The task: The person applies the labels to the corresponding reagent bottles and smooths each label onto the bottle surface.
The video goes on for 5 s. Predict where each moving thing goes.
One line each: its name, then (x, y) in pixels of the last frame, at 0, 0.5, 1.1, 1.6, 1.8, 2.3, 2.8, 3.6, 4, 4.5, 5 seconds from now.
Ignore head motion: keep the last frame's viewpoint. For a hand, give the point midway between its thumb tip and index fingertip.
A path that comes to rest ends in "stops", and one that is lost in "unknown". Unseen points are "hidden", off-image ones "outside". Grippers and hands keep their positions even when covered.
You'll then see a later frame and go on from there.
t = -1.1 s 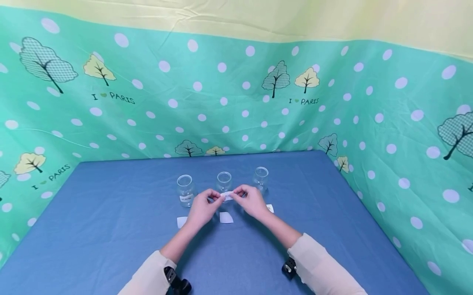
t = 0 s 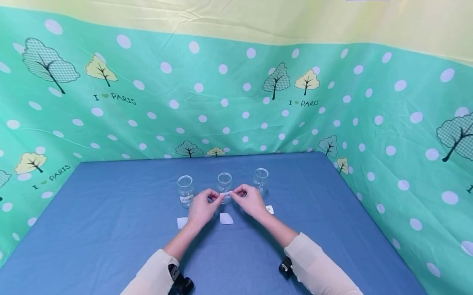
left hand: (219, 199) (217, 197) (216, 190) (215, 190) (214, 190) (217, 194) (216, 192) stops

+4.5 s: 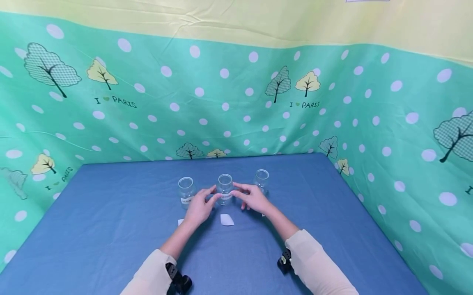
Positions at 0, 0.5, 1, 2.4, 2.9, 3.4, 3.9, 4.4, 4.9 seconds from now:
white handwritten adhesive label: (264, 215) (264, 215) (264, 215) (267, 212) (267, 213) (264, 207) (260, 205) (254, 204) (248, 202)
left hand: (215, 190) (215, 194) (222, 204) (261, 213) (261, 214) (257, 207) (252, 206) (249, 209) (245, 207)
right hand: (229, 189) (231, 191) (245, 199) (270, 212) (269, 212) (267, 208) (264, 205) (259, 205) (255, 201)

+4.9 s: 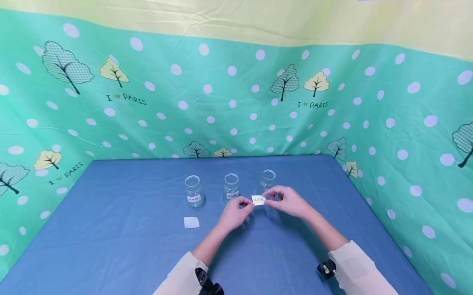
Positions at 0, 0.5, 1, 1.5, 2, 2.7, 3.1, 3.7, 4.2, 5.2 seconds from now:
white handwritten adhesive label: (258, 200) (254, 201) (254, 203) (254, 203) (257, 197) (267, 190) (271, 188) (268, 190) (266, 191) (264, 194)
white label backing paper: hidden hidden hidden hidden (256, 201) (259, 199) (267, 205) (269, 212) (266, 214) (264, 217)
left hand: (251, 207) (251, 207) (252, 206) (252, 206) (250, 205) (252, 207) (261, 212) (264, 218) (258, 220) (253, 211)
right hand: (261, 201) (254, 205) (253, 205) (253, 204) (260, 198) (271, 188) (276, 186) (273, 188) (270, 190) (268, 194)

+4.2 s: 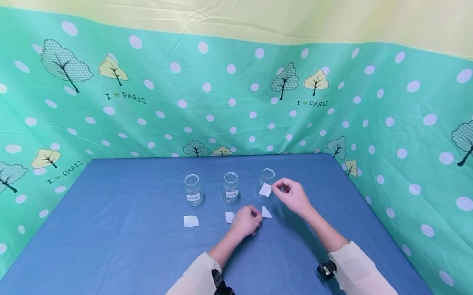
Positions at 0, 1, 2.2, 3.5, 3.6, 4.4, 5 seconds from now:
white handwritten adhesive label: (265, 190) (263, 193) (257, 198) (257, 194) (256, 193) (260, 195) (264, 194)
left hand: (258, 219) (253, 210) (253, 198) (251, 197) (250, 196) (253, 197) (257, 197)
right hand: (270, 189) (267, 193) (258, 199) (253, 203) (254, 203) (263, 193) (267, 194)

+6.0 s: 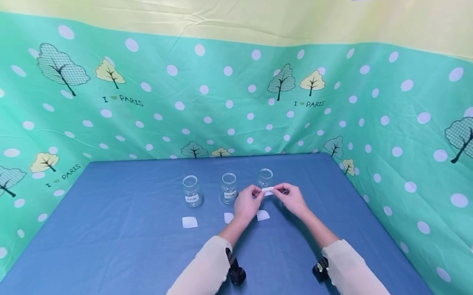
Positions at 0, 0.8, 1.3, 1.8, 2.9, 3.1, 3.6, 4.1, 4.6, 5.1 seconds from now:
right hand: (270, 191) (270, 190) (271, 189) (268, 186) (269, 187) (268, 187) (270, 186) (270, 185) (271, 186) (277, 183)

